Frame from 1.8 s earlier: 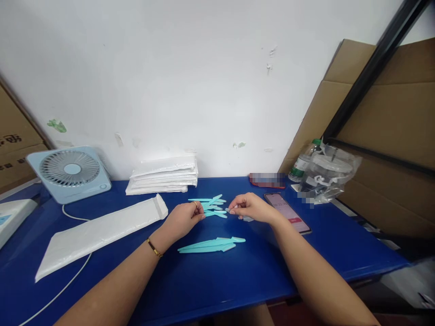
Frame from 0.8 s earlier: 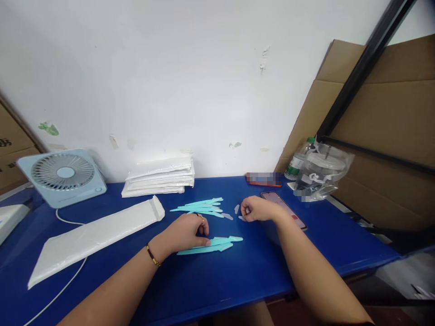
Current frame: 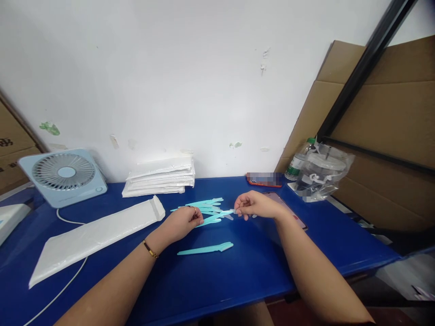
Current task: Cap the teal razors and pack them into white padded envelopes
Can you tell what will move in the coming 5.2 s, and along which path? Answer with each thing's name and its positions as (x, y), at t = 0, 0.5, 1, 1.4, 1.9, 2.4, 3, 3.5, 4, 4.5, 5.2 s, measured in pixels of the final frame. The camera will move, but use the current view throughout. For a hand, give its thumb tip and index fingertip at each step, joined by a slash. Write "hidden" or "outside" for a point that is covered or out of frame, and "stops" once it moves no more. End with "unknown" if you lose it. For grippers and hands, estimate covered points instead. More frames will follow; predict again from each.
teal razor: (209, 218) (202, 205) (198, 204) (201, 205) hidden hidden hidden hidden hidden hidden hidden
teal razor: (206, 249) (206, 249) (206, 249) (206, 249) (209, 249) (201, 238) (201, 238) (201, 238) (205, 237) (194, 208) hidden
clear razor cap: hidden hidden hidden hidden hidden hidden hidden hidden (250, 211) (229, 197) (219, 212)
left hand: (203, 219)/(200, 224) (197, 207)/(197, 211) (199, 204)/(200, 203) (204, 206)/(205, 206) (211, 253)/(209, 244) (204, 219)/(201, 222) (203, 211)/(201, 216) (204, 212)/(203, 215) (206, 237)/(203, 239) (207, 213)/(203, 217) (205, 224)/(202, 204)
right hand: (238, 213)/(237, 213) (226, 209)/(227, 206) (227, 194)/(227, 192) (216, 201)/(218, 199) (242, 210)/(237, 208) (234, 205)/(233, 206) (225, 209)/(223, 210) (224, 205)/(221, 205) (252, 213)/(250, 212) (234, 200)/(234, 198) (219, 219)/(219, 212)

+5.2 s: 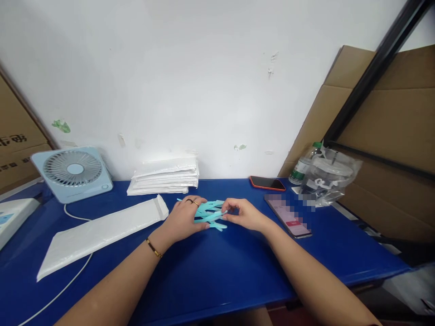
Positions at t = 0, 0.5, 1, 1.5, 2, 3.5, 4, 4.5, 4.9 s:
white padded envelope: (103, 232) (103, 232) (103, 232) (103, 232) (103, 232) (122, 226) (185, 219) (182, 216) (194, 213)
bunch of teal razors: (209, 213) (211, 219) (226, 204) (221, 224) (228, 245) (255, 212) (251, 203) (241, 208) (247, 192)
left hand: (208, 226)/(206, 205) (205, 223)/(206, 217) (228, 200)/(227, 206) (234, 213)/(229, 221) (237, 232)/(234, 228) (158, 222)/(164, 200) (206, 213)/(211, 195) (212, 209)/(214, 189) (221, 198)/(225, 188)
right hand: (223, 221)/(223, 214) (220, 223)/(214, 214) (205, 188)/(206, 177) (211, 186)/(207, 182) (214, 208)/(213, 204) (244, 185)/(242, 198) (236, 181)/(228, 188) (222, 187)/(218, 184) (222, 182)/(228, 169)

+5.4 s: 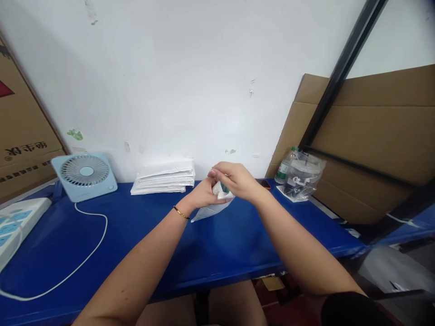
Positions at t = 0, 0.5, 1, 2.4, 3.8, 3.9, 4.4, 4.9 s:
white padded envelope: (212, 203) (203, 230) (201, 236) (198, 239) (228, 182) (224, 182) (219, 183) (219, 183)
white padded envelope: hidden hidden hidden hidden (165, 165) (165, 165) (162, 163) (159, 199)
left hand: (230, 199)/(229, 183) (202, 244)/(216, 222) (196, 288)/(208, 274) (193, 282)/(196, 275) (180, 210)/(177, 194) (180, 214)/(178, 196) (185, 222)/(185, 205) (150, 192)/(167, 193)
right hand: (216, 170)/(211, 177) (224, 267)/(203, 264) (218, 273)/(213, 266) (218, 272)/(217, 271) (244, 176)/(245, 179) (238, 178)/(240, 180) (193, 161)/(197, 166) (190, 204)/(189, 196)

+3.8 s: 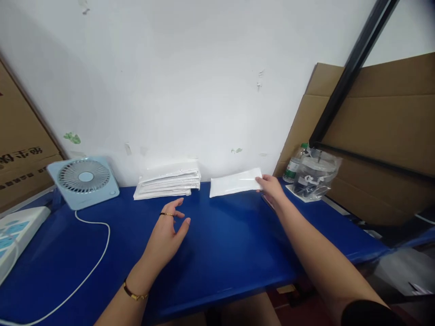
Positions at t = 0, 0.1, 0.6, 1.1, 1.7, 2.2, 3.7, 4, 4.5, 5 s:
white padded envelope: (236, 183) (231, 183) (225, 184) stops
white padded envelope: (170, 168) (170, 168) (166, 166) (167, 208) (199, 199) (198, 188) (145, 214) stops
bunch of teal razors: hidden hidden hidden hidden hidden (227, 211) (215, 224) (217, 224) (221, 230) (224, 232)
teal razor: hidden hidden hidden hidden hidden hidden hidden hidden (236, 226) (229, 202)
left hand: (188, 218)/(184, 199) (188, 221)/(185, 201) (194, 230)/(193, 211) (154, 198)/(173, 197) (176, 185)/(167, 176) (187, 167)/(181, 160) (191, 213)/(198, 203) (203, 211)/(205, 211) (218, 242)/(213, 211) (221, 230)/(223, 215)
right hand: (253, 177)/(254, 180) (246, 178)/(248, 181) (198, 162)/(202, 167) (198, 210)/(197, 201) (223, 205)/(223, 200) (228, 230)/(220, 197) (239, 230)/(226, 203) (244, 236)/(231, 213) (248, 235)/(245, 223) (239, 206)/(235, 206)

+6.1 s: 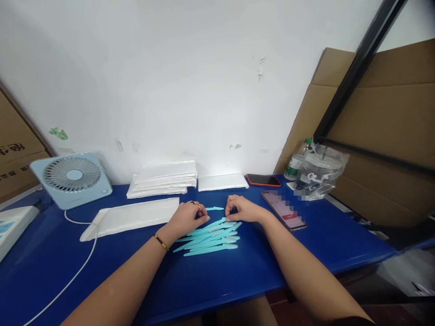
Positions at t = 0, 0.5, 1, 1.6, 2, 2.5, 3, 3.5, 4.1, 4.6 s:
left hand: (209, 217)/(205, 218) (201, 211)/(199, 213) (209, 224)/(205, 226) (213, 226)/(208, 226) (208, 214)/(203, 219) (203, 207)/(201, 211) (203, 214)/(199, 218) (209, 226)/(205, 229) (207, 225)/(201, 226) (206, 213)/(202, 215)
right hand: (227, 222)/(227, 218) (229, 209)/(230, 206) (217, 225)/(219, 223) (226, 228)/(226, 224) (226, 215)/(227, 215) (229, 211)/(231, 209) (228, 212)/(230, 211) (219, 231)/(222, 226) (226, 225)/(226, 219) (229, 213)/(229, 211)

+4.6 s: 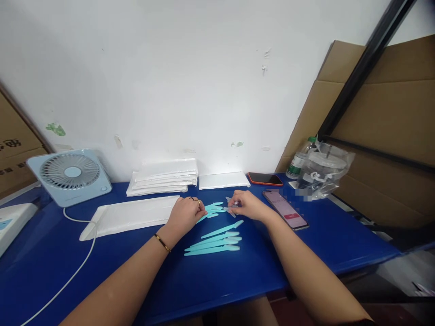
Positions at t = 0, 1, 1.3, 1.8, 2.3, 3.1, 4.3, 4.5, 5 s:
teal razor: (213, 245) (213, 245) (213, 245) (213, 245) (213, 245) (213, 260) hidden hidden hidden
teal razor: (212, 251) (212, 251) (212, 251) (212, 251) (212, 251) (212, 251) (199, 213) (199, 213) (198, 201)
left hand: (207, 212)/(203, 214) (213, 232)/(209, 230) (208, 221)/(206, 226) (215, 238)/(213, 233) (205, 214)/(202, 217) (216, 256)/(212, 249) (207, 224)/(206, 227) (205, 221)/(204, 223) (200, 203)/(200, 211)
right hand: (230, 213)/(230, 211) (232, 237)/(231, 232) (228, 221)/(229, 221) (231, 209)/(231, 211) (229, 213)/(230, 213) (230, 212)/(228, 215) (228, 213)/(223, 209) (226, 217)/(221, 212) (238, 193)/(235, 192)

